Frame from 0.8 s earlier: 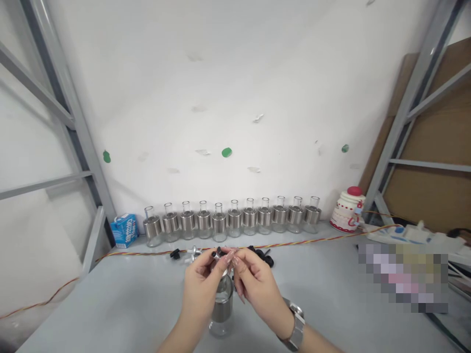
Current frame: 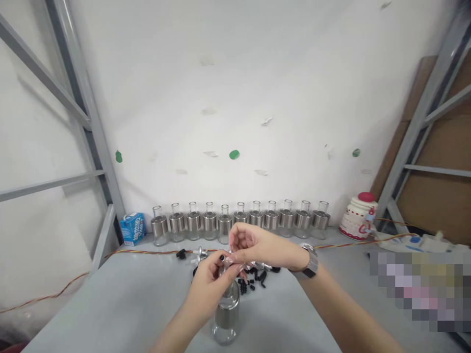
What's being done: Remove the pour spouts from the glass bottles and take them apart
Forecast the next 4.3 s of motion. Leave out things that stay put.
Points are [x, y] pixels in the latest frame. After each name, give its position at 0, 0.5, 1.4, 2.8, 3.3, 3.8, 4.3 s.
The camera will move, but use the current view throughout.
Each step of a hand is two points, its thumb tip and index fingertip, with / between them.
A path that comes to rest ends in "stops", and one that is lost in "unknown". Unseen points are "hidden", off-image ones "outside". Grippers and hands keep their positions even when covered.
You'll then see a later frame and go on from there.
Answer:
glass bottle with steel sleeve: [227, 315] [233, 315] [239, 319] [244, 321] [243, 327] stops
metal pour spout: [227, 268] [235, 267] [238, 276] [243, 276] stops
small black spout cap: [236, 253] [245, 255] [239, 261] [244, 271] stops
left hand: [241, 265]/[244, 266] [244, 273]/[240, 260] [226, 281]/[237, 274] [248, 276]/[256, 269] [248, 281]/[252, 262] [247, 280]/[254, 264] [247, 281]/[254, 266]
right hand: [232, 258]/[233, 247] [244, 241]/[246, 229] [231, 275]/[235, 255] [242, 258]/[257, 270] [239, 261]/[259, 268] [237, 259]/[252, 271] [234, 257]/[255, 274]

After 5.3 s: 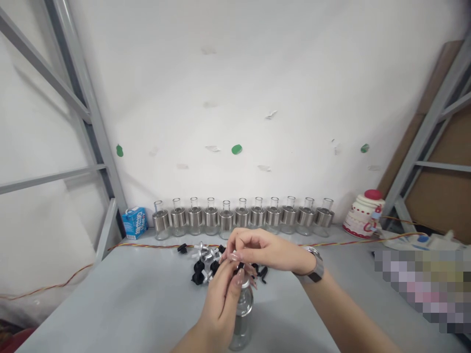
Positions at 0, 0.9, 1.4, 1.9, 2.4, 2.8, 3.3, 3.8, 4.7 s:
left hand: [240, 274]/[252, 266] [239, 271]/[242, 253] [240, 275]/[245, 254] [241, 278]/[245, 255] [240, 273]/[245, 251] [237, 272]/[239, 251] [240, 270]/[241, 249] [242, 268]/[246, 251] [242, 264]/[246, 252]
right hand: [237, 256]/[250, 265] [237, 258]/[245, 255] [240, 250]/[245, 254] [242, 251]/[250, 257] [242, 251]/[249, 259] [242, 252]/[249, 258] [243, 248]/[243, 246] [241, 248]/[234, 245] [242, 246]/[232, 242]

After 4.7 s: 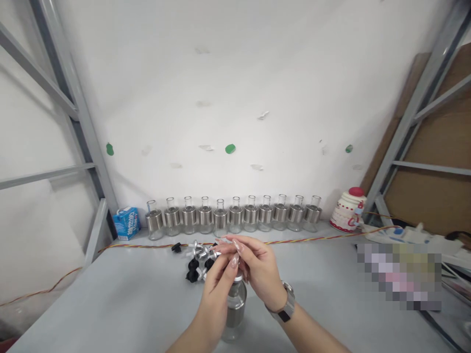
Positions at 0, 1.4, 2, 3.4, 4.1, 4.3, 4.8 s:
metal pour spout: [238, 269] [237, 267] [233, 267] [228, 265] stops
left hand: [236, 260]/[239, 249] [238, 266]/[246, 264] [239, 267]/[247, 265] [241, 265]/[240, 265] [233, 266]/[238, 255] [235, 267]/[241, 259] [234, 265]/[242, 258]
right hand: [236, 243]/[226, 239] [233, 252]/[250, 263] [235, 257]/[252, 268] [238, 251]/[251, 258] [234, 255]/[245, 260] [229, 252]/[242, 261] [228, 249]/[242, 260]

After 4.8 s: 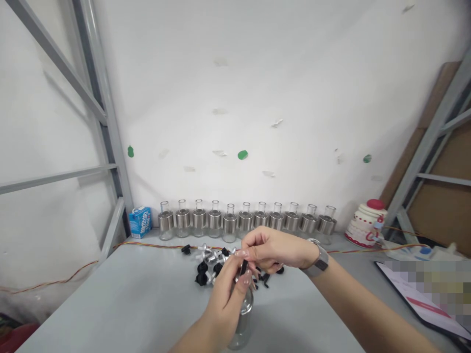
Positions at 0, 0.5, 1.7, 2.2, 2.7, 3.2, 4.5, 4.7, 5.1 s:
glass bottle with steel sleeve: [243, 323] [244, 323] [239, 324] [242, 330] [234, 328] [234, 323] [239, 319] stops
metal pour spout: [243, 272] [243, 273] [244, 276] [246, 281] [236, 280] [237, 273] [238, 267] stops
left hand: [248, 271]/[255, 264] [247, 271]/[257, 269] [242, 265]/[250, 279] [242, 271]/[256, 287] [234, 260]/[246, 291] [232, 255]/[243, 287] [249, 270]/[251, 270] [252, 273]/[254, 264] [245, 267]/[254, 264]
right hand: [243, 254]/[256, 266] [238, 255]/[253, 268] [233, 262]/[248, 275] [243, 261]/[257, 283] [240, 264]/[240, 280] [244, 234]/[239, 249] [248, 244]/[258, 263] [246, 251]/[254, 267] [238, 252]/[252, 267]

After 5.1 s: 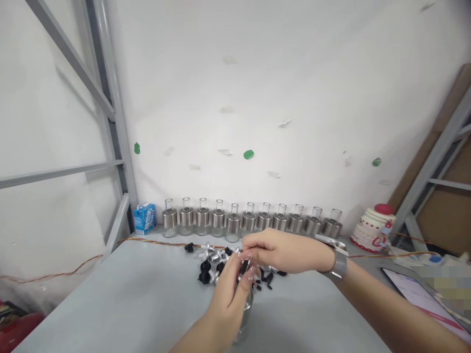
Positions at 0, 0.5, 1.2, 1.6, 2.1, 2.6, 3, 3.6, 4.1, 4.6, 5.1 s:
glass bottle with steel sleeve: [244, 322] [246, 315] [246, 316] [244, 318] [243, 318] [242, 320] [243, 321] [243, 319] [242, 320] [241, 321] [234, 327]
metal pour spout: [244, 269] [244, 270] [245, 271] [245, 270] [246, 274] [246, 277] [247, 277] [246, 275] [247, 276] [246, 275] [236, 282]
left hand: [251, 268]/[260, 265] [249, 270]/[259, 269] [247, 268]/[257, 272] [249, 267]/[259, 278] [237, 261]/[256, 262] [235, 259]/[258, 277] [238, 261]/[257, 277] [242, 265]/[259, 282] [242, 262]/[257, 279] [244, 261]/[253, 282] [248, 260]/[248, 298]
right hand: [245, 252]/[258, 268] [246, 252]/[257, 268] [242, 255]/[252, 263] [249, 253]/[253, 263] [250, 252]/[254, 260] [249, 257]/[255, 264] [249, 253]/[255, 262] [246, 253]/[252, 261] [249, 254]/[253, 262] [251, 254]/[254, 263] [266, 254]/[254, 250]

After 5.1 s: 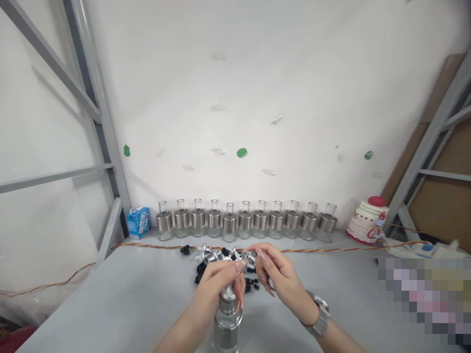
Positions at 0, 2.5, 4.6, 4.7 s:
glass bottle with steel sleeve: [227, 332] [341, 227] [345, 226] [345, 226]
metal pour spout: [229, 284] [352, 204] stops
glass bottle with steel sleeve: [327, 223] [327, 223] [178, 249] [178, 249]
left hand: [241, 261]/[242, 301] [237, 273]/[239, 259] [192, 252]/[175, 245] [190, 249]/[168, 239]
right hand: [260, 253]/[249, 249] [339, 216]/[346, 209] [250, 277]/[243, 266] [250, 273]/[245, 259]

